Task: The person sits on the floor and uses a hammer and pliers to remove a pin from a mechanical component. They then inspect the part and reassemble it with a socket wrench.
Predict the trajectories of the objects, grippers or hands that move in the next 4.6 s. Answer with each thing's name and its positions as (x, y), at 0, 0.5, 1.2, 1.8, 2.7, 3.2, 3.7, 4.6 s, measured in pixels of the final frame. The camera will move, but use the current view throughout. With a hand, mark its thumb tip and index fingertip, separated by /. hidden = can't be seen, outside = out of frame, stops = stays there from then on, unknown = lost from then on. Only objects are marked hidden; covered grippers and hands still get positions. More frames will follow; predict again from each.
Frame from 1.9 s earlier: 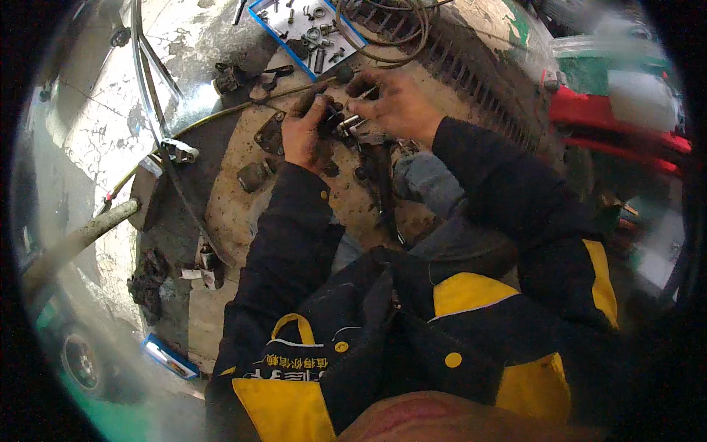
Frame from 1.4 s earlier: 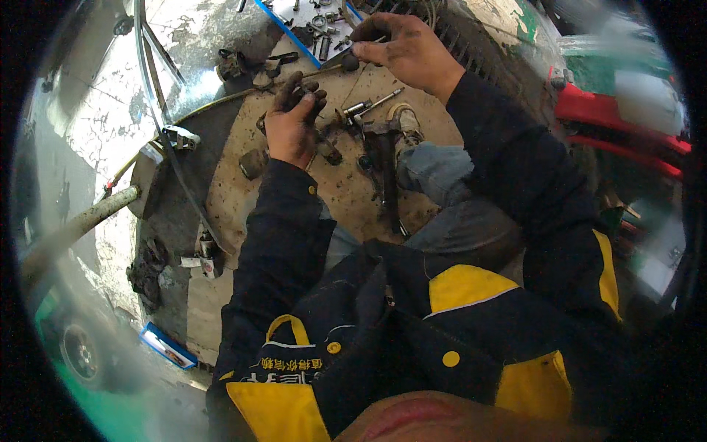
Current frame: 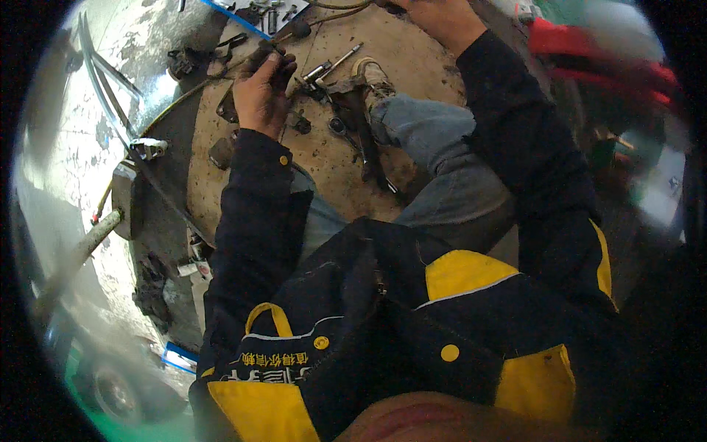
hammer with long dark handle: (359, 126) (359, 126) (375, 120) (264, 185) (236, 205) (233, 209) (236, 195) (506, 18)
small metal component with pin: (265, 57) (282, 53) (242, 205) (228, 182) (232, 179) (227, 188) (228, 178) (298, 20)
left hand: (277, 59)/(274, 51) (291, 50)/(286, 40) (249, 204)/(242, 208) (236, 186)/(225, 189) (244, 186)/(231, 188) (233, 188)/(227, 188) (237, 182)/(223, 177) (314, 19)/(305, 10)
right hand: outside (376, 28)/(386, 18) (371, 111)/(376, 110) (292, 147)/(288, 128) (264, 196)/(249, 175) (259, 199)/(245, 178) (288, 139)/(281, 112) (463, 11)/(452, 20)

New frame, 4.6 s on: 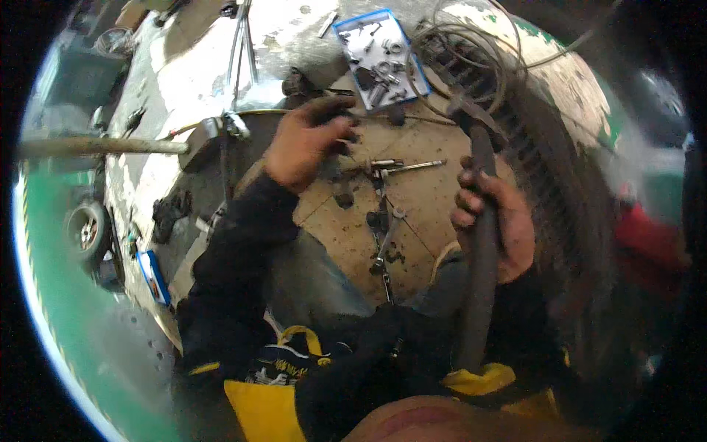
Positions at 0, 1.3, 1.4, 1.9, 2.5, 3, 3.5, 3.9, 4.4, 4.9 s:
hammer with long dark handle: (483, 199) (401, 339) (400, 342) (407, 332) (482, 298) (557, 275) (584, 293) (604, 216) (642, 170) (621, 149)
small metal component with pin: (337, 117) (361, 323) (361, 324) (358, 315) (439, 310) (616, 221) (652, 111) (663, 91) hidden hidden
left hand: (347, 123)/(352, 109) (364, 321)/(354, 309) (365, 322)/(355, 309) (369, 323)/(362, 303) (453, 323)/(440, 303) (624, 240)/(604, 226) (659, 127)/(652, 126) (669, 101)/(662, 100) unknown
right hand: (487, 171)/(473, 176) (385, 336)/(380, 341) (385, 338)/(379, 342) (379, 325)/(381, 330) (446, 297)/(440, 293) (529, 286)/(521, 286) (557, 296)/(548, 303) (585, 226)/(578, 237) (627, 163)/(624, 171) (617, 139)/(612, 141)

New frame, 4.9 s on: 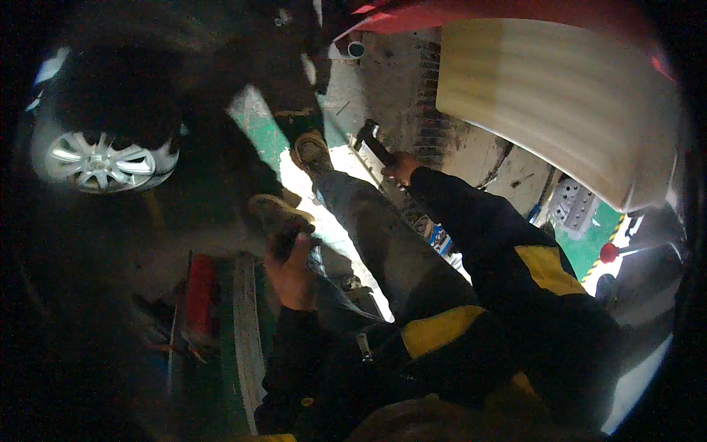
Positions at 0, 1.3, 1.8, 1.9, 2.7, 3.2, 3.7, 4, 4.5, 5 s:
hammer with long dark handle: (382, 154) (338, 171) (338, 171) (338, 171) (338, 171) hidden hidden hidden hidden hidden
small metal component with pin: (287, 236) (364, 155) (486, 405) (493, 430) outside outside outside outside (413, 441) outside
left hand: (300, 232)/(298, 222) (358, 167)/(363, 152) (485, 426)/(517, 389) outside/(523, 413) outside/(514, 441) outside outside (459, 431)/(459, 427) (446, 395)/(442, 388) (425, 403)/(421, 398)
right hand: (384, 169)/(386, 168) (354, 221)/(358, 211) (481, 406)/(486, 382) (486, 431)/(491, 410) outside/(492, 437) outside outside outside outside outside

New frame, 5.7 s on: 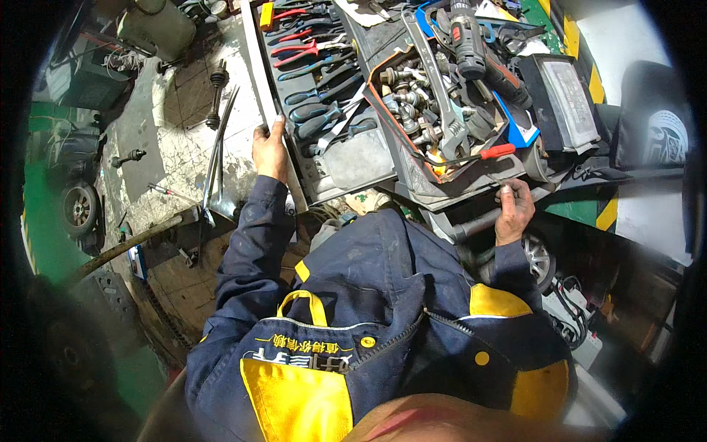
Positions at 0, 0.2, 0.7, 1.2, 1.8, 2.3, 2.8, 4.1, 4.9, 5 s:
small metal component with pin: (500, 185) (498, 185) (496, 185) (494, 186) (496, 186) (496, 189) (487, 187) (448, 360) (432, 405) (431, 404)
blue-handled pliers: (316, 65) (316, 65) (316, 65) (316, 65) (316, 65) (318, 43) (259, 46) (485, 397) (469, 424) (469, 424)
left hand: (277, 119)/(276, 122) (264, 118)/(256, 120) (294, 116)/(291, 101) (327, 99)/(317, 74) (299, 76)/(299, 60) (301, 65)/(300, 52) (251, 72)/(242, 63) (476, 369)/(461, 360) (466, 394)/(456, 399) (464, 394)/(455, 399)
right hand: (506, 186)/(505, 184) (505, 186)/(504, 185) (505, 188)/(503, 186) (502, 188)/(502, 187) (503, 190)/(502, 189) (503, 194)/(501, 191) (493, 193)/(493, 187) (458, 354)/(452, 354) (443, 397)/(434, 398) (438, 397)/(430, 397)

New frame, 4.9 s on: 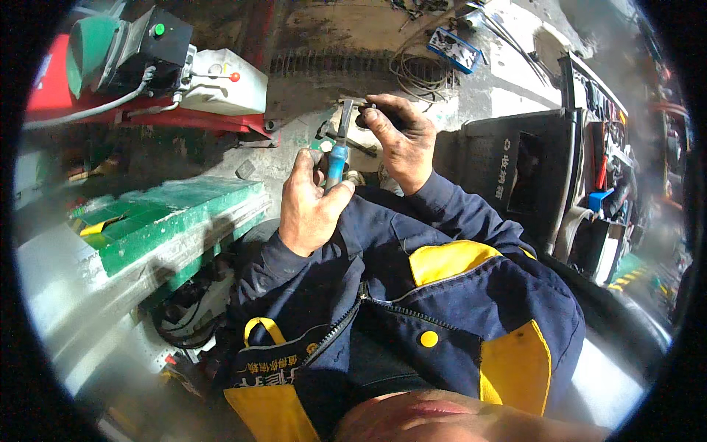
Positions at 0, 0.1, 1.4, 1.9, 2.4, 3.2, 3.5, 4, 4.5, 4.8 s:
small metal component with pin: (355, 102) (347, 105) (252, 184) (275, 188) hidden hidden hidden (273, 157) hidden hidden
blue-handled pliers: (338, 155) (333, 159) (260, 200) (280, 194) (293, 197) (277, 195) (282, 184) (279, 169) (291, 160) (288, 159)
rectangular metal block: hidden hidden (209, 149) (209, 149) hidden hidden (252, 155) (277, 149) (289, 150) (289, 150)
left hand: (351, 187)/(331, 173) (346, 184)/(328, 171) (270, 198)/(276, 198) (291, 194)/(293, 193) (304, 197)/(306, 197) (290, 193)/(288, 193) (297, 184)/(298, 182) (291, 172)/(293, 172) (302, 159)/(303, 160) (297, 157)/(298, 158)
right hand: (368, 122)/(369, 106) (360, 120)/(362, 104) (332, 150)/(334, 146) (251, 151)/(247, 144) (239, 145)/(233, 140) (248, 153)/(239, 150) (283, 151)/(275, 143) (299, 156)/(297, 137) (334, 158)/(335, 148) (342, 160)/(342, 154)

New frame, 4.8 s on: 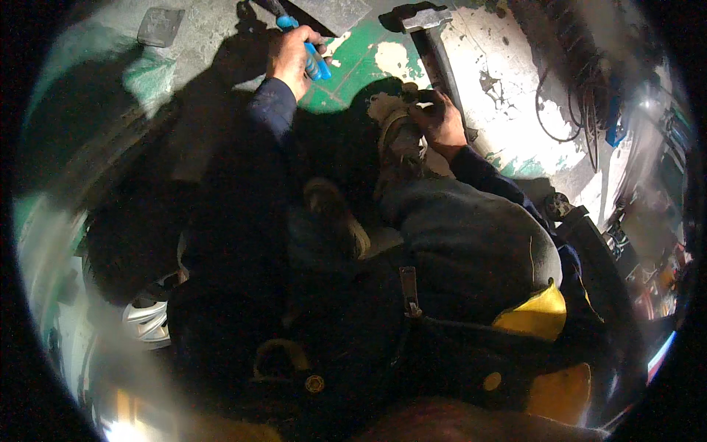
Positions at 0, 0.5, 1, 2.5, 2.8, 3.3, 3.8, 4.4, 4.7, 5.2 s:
hammer with long dark handle: (436, 62) (436, 62) (436, 62) (436, 62) (436, 62) (445, 61) (382, 16) (364, 24) (362, 16) (382, 16)
blue-handled pliers: (289, 27) (295, 26) (310, 32) (301, 38) (314, 37) (317, 34) (322, 33) (326, 29) stops
left hand: (315, 34)/(315, 38) (314, 41)/(310, 49) (324, 54)/(330, 49) (317, 57)/(304, 64) (334, 53)/(327, 61) (334, 51)/(332, 57) (338, 45)/(336, 51) (351, 45)/(339, 50) (347, 38)/(339, 47) (343, 38)/(339, 46)
right hand: (412, 112)/(417, 96) (364, 17)/(365, 3) (327, 4)/outside (335, 3)/outside (429, 37)/(447, 21) (436, 72)/(429, 63) (374, 42)/(389, 31) (349, 43)/(367, 33) (356, 42)/(370, 22) (377, 44)/(393, 31)

